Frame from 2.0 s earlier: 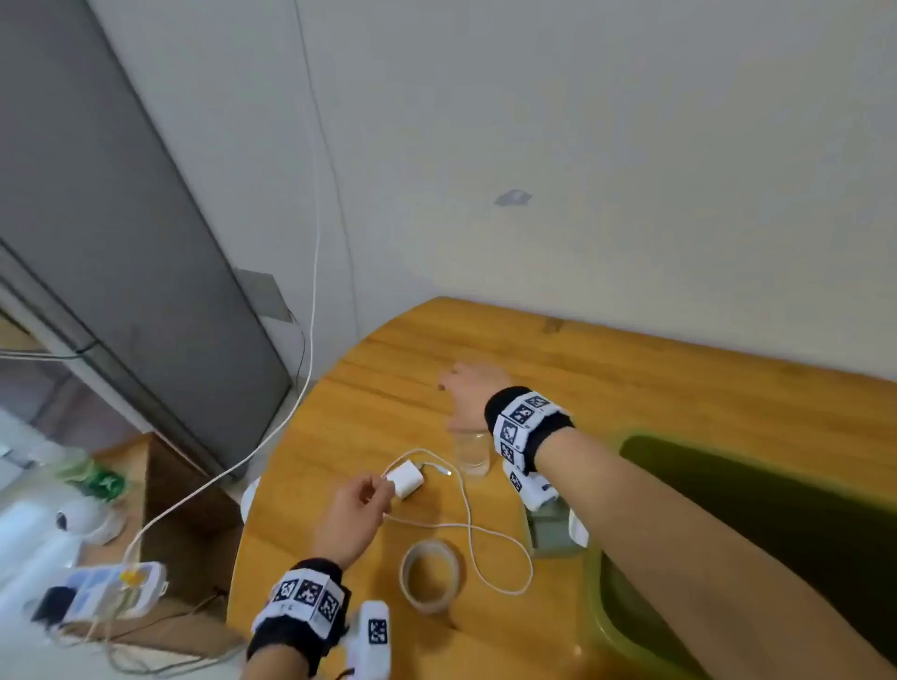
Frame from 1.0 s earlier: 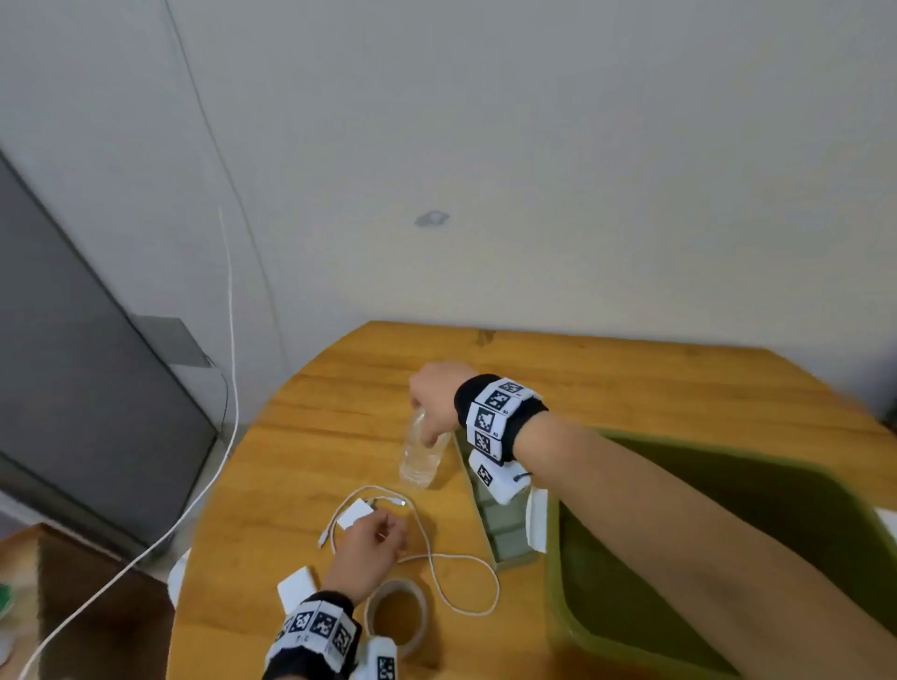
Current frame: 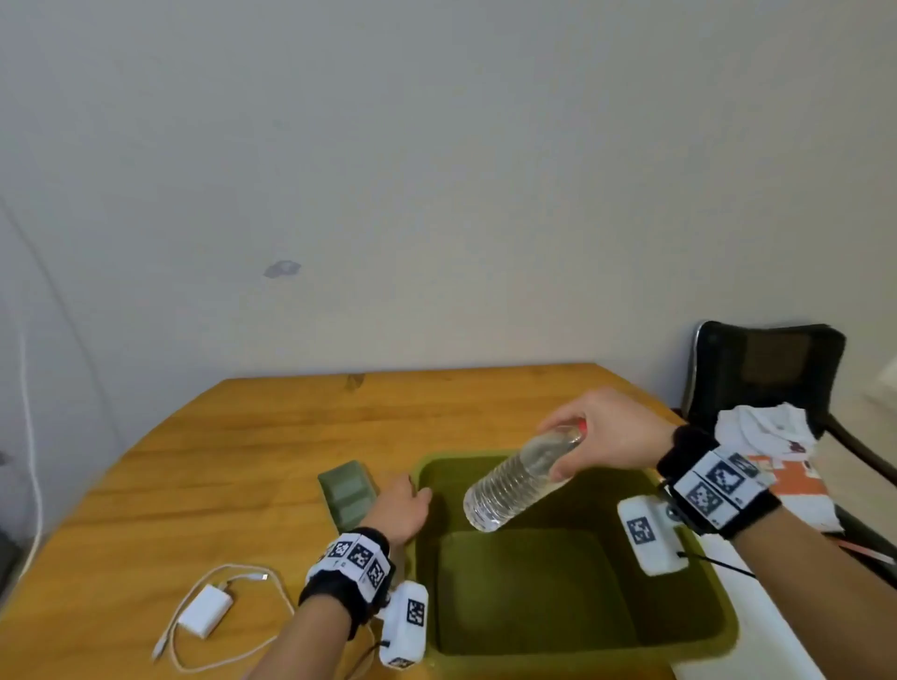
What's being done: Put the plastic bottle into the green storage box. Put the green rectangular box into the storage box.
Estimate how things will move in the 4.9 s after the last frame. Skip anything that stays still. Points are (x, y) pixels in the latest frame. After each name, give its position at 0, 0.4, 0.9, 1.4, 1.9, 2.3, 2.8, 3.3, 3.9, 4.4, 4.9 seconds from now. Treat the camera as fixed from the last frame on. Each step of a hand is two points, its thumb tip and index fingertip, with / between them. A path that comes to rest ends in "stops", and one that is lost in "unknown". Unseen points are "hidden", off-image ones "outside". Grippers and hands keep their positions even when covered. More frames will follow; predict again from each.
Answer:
clear plastic bottle with red cap: (521, 478) (501, 518) (486, 545) (484, 547) (497, 554) (480, 547) stops
gray-green rectangular divided box: (350, 501) (350, 501) (350, 501) (350, 501) (350, 501) (350, 501) (350, 501) (348, 503) (282, 414) (497, 521) (501, 610)
left hand: (427, 485)/(420, 488) (421, 494)/(415, 488) (421, 497)/(418, 498) (420, 496)/(417, 497) (418, 496)/(413, 501) (413, 490)/(404, 494) (270, 520)/(277, 523) (265, 529)/(273, 531) (238, 374)/(195, 356) (444, 488)/(432, 495) (418, 492)/(420, 466)
right hand: (549, 476)/(535, 433) (533, 536)/(519, 497) (520, 573)/(511, 530) (511, 559)/(505, 522) (510, 541)/(515, 521) (476, 481)/(500, 490) (311, 474)/(331, 470) (347, 543)/(376, 495) (294, 454)/(310, 403) (543, 579)/(510, 503) (537, 640)/(478, 561)

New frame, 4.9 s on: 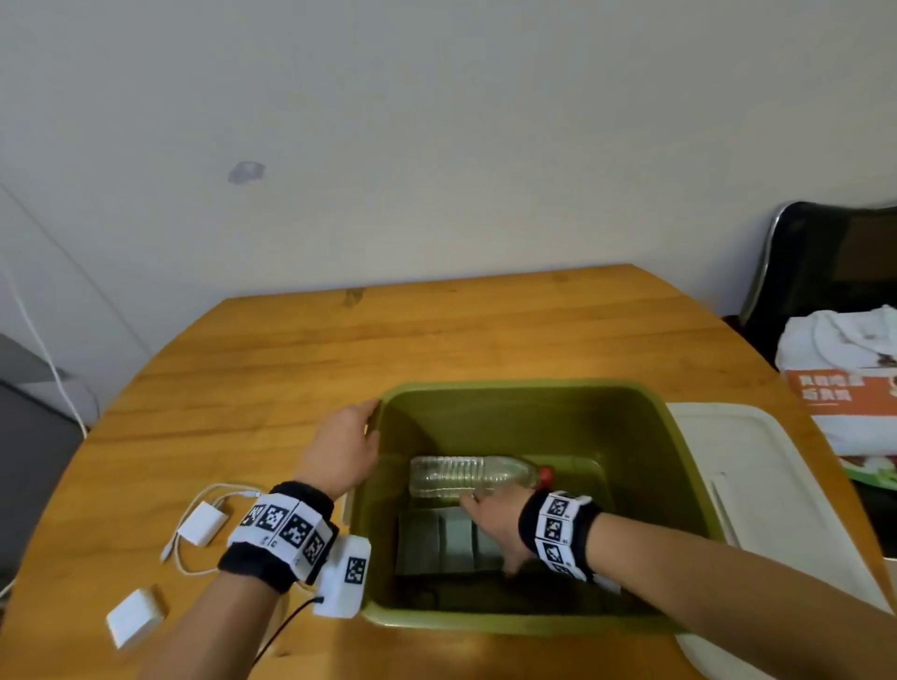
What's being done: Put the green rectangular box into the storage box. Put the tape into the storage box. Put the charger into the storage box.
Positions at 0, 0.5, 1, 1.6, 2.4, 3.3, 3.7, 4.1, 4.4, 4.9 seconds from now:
roll of tape: (218, 619) (218, 619) (218, 619) (235, 624) (266, 450) (580, 474) (580, 484) (579, 484) (586, 479) (586, 479)
left hand: (378, 428)/(386, 398) (371, 437)/(375, 401) (127, 536)/(133, 527) (128, 574)/(131, 566) (204, 504)/(210, 496) (381, 475)/(385, 420) (382, 473)/(387, 420) (380, 473)/(383, 425) (379, 475)/(385, 436) (253, 501)/(265, 477)
right hand: (509, 576)/(457, 492) (483, 545)/(487, 502) (183, 498)/(207, 479) (236, 598)/(223, 600) (240, 425)/(243, 430) (579, 444)/(583, 451) (580, 457)/(583, 459) (569, 457)/(566, 451) (476, 433)/(483, 444) (201, 471)/(196, 471)

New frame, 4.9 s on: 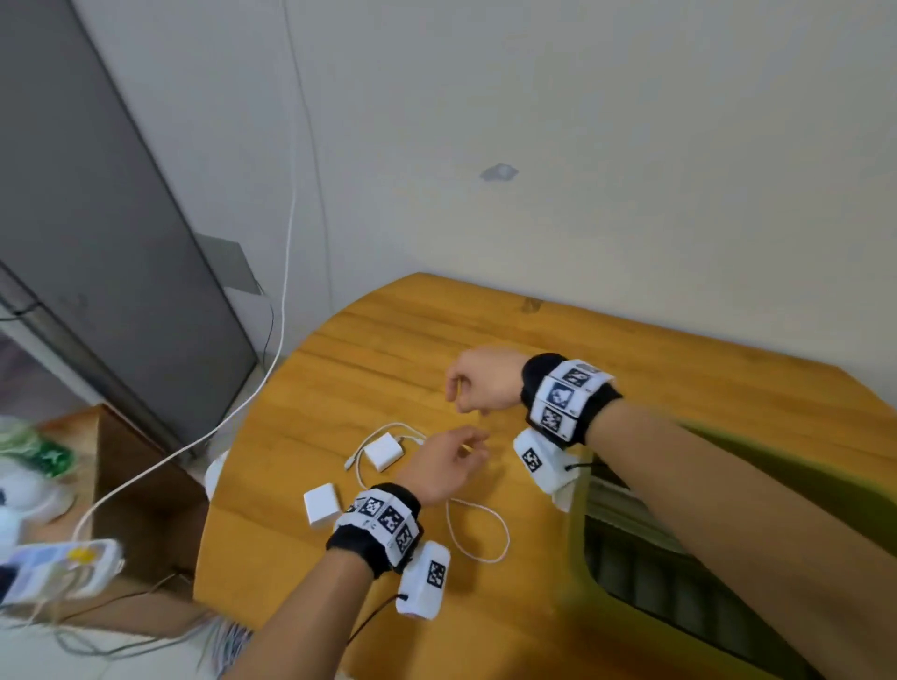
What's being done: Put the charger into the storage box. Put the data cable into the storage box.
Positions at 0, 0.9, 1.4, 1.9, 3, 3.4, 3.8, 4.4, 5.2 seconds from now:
white charger: (383, 450) (386, 465) (406, 414) (700, 471) (663, 587) (663, 584) stops
white charger: (322, 503) (358, 451) (380, 419) (655, 440) (637, 567) (637, 568) (631, 561) stops
white data cable: (448, 502) (448, 502) (448, 502) (448, 502) (448, 502) (448, 502) (448, 502) (448, 502) (404, 455)
left hand: (488, 450)/(490, 434) (355, 480)/(342, 488) (379, 397)/(392, 403) (666, 464)/(672, 439) (650, 575)/(648, 564) (651, 564)/(644, 546) (651, 554)/(631, 536) (633, 437)/(629, 457) (372, 435)/(357, 423)
right hand: (460, 407)/(453, 406) (391, 469)/(384, 433) (396, 420)/(406, 422) (713, 494)/(689, 446) (682, 601)/(672, 560) (675, 598)/(669, 560) (670, 591)/(670, 559) (647, 448)/(680, 461) (436, 462)/(437, 454)

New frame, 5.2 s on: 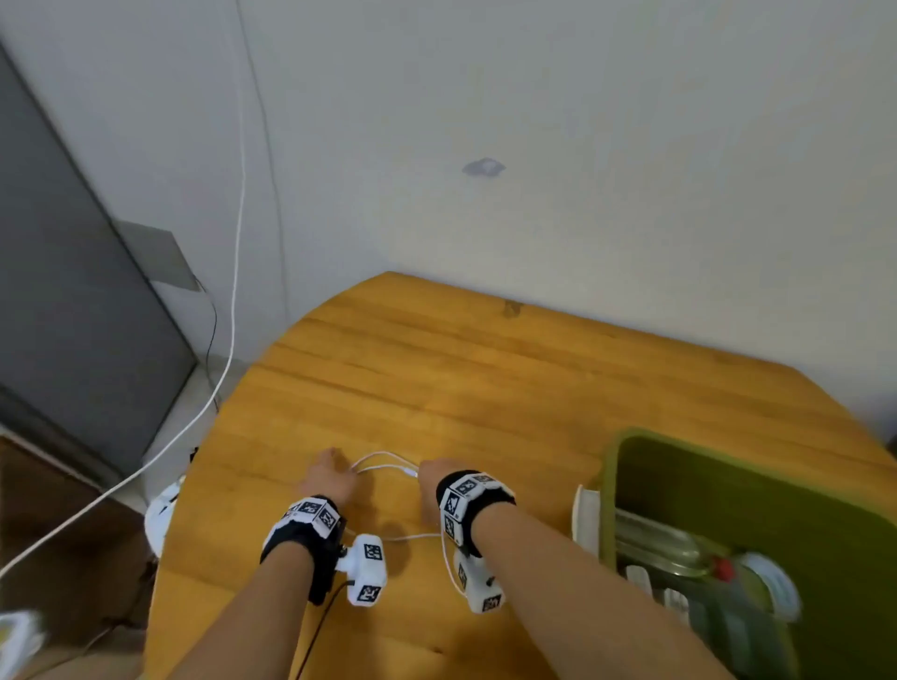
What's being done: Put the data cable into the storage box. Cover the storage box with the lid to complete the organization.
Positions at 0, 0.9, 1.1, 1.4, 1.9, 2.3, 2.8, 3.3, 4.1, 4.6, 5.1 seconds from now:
white data cable: (395, 494) (409, 458) (435, 420) (570, 388) (800, 513) (738, 593) (743, 621) (746, 645) stops
white storage box lid: outside outside outside outside outside outside outside outside outside outside (787, 529)
left hand: (354, 468)/(334, 453) (371, 449)/(368, 475) (397, 415)/(391, 425) (530, 373)/(532, 375) (754, 459)/(755, 460) (703, 543)/(692, 540) (705, 499)/(688, 493) outside outside/(883, 536) (851, 459)/(839, 456) (648, 394)/(648, 415)
right hand: (431, 498)/(429, 487) (440, 475)/(454, 475) (449, 433)/(473, 441) (578, 398)/(577, 395) (842, 538)/(842, 533) (798, 621)/(798, 625) (768, 582)/(779, 584) outside outside outside (845, 543)/(837, 513)

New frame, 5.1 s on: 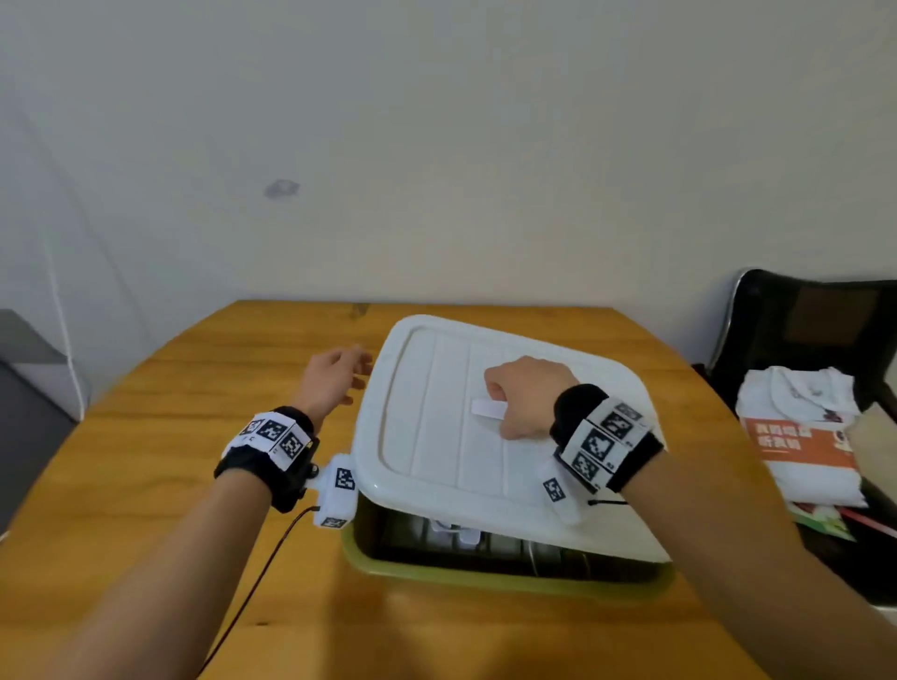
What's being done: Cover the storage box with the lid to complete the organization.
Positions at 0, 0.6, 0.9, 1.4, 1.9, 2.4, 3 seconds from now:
white storage box lid: (507, 428) (489, 478) (493, 478) (499, 478) (498, 483) stops
left hand: (359, 344)/(376, 363) (368, 443)/(365, 431) (376, 444)/(373, 458) (386, 451)/(367, 476) (387, 440)/(368, 456) stops
right hand: (514, 421)/(505, 400) (500, 468)/(484, 451) (500, 471)/(483, 448) (620, 453)/(639, 428) (630, 462)/(649, 464) (649, 462)/(649, 467) (651, 460)/(651, 469)

